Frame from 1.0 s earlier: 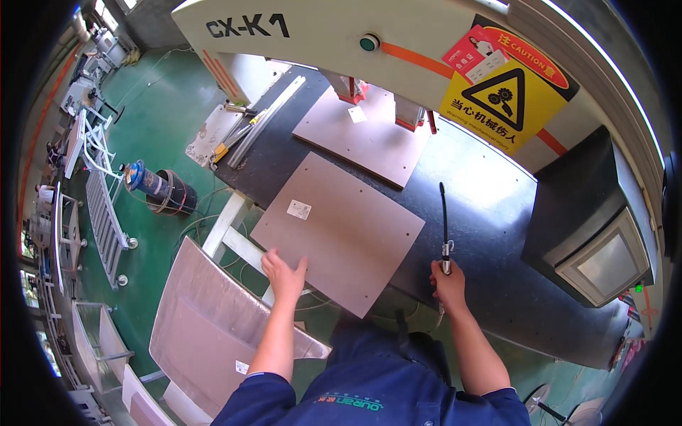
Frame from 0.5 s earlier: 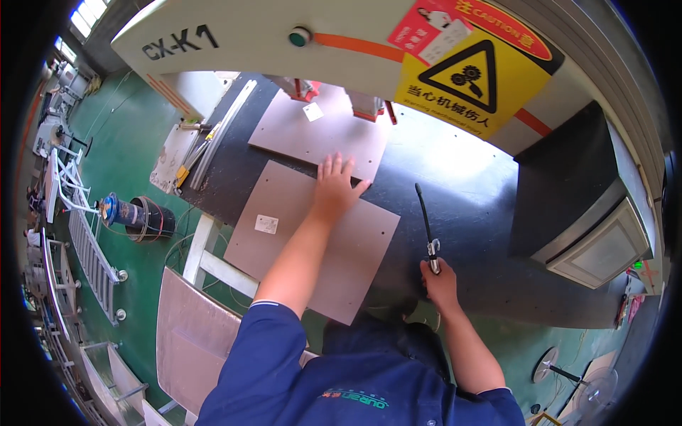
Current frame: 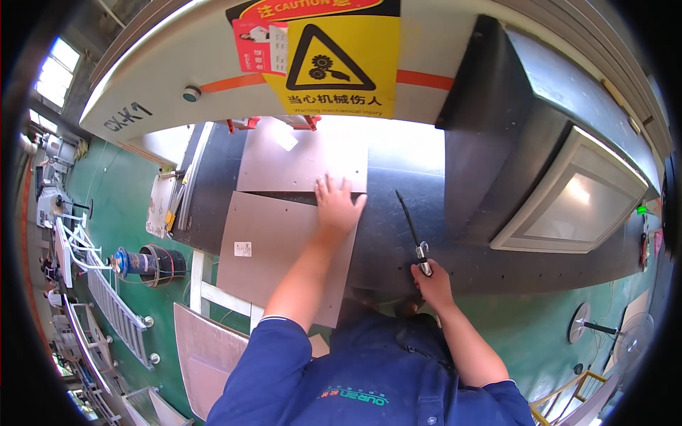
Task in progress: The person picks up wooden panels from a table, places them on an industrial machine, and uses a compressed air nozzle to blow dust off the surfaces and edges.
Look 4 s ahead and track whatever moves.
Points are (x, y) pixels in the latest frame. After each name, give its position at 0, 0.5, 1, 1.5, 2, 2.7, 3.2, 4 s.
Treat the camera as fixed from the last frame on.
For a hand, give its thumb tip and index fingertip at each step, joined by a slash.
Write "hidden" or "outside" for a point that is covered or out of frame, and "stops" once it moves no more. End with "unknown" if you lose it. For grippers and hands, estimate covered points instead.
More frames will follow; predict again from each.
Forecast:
compressed air nozzle: (421, 252) (466, 267) (485, 311) (493, 329) (505, 317) (583, 261) (616, 231) (450, 308)
pinkish-brown wooden panel with white label: (305, 152) (384, 159) (455, 239) (494, 231) (509, 202) (513, 208) stops
left hand: (363, 196)/(345, 176) (456, 227)/(452, 206) (434, 255)/(424, 234) (449, 281)/(455, 242) (492, 241)/(481, 204) (462, 239)/(459, 224) (318, 330)/(331, 335) (285, 294)/(292, 287)
right hand: (414, 267)/(419, 271) (454, 278)/(455, 285) (477, 322)/(476, 336) (485, 340)/(481, 351) (498, 327)/(491, 339) (575, 269)/(563, 281) (611, 231)/(599, 244) (447, 319)/(457, 329)

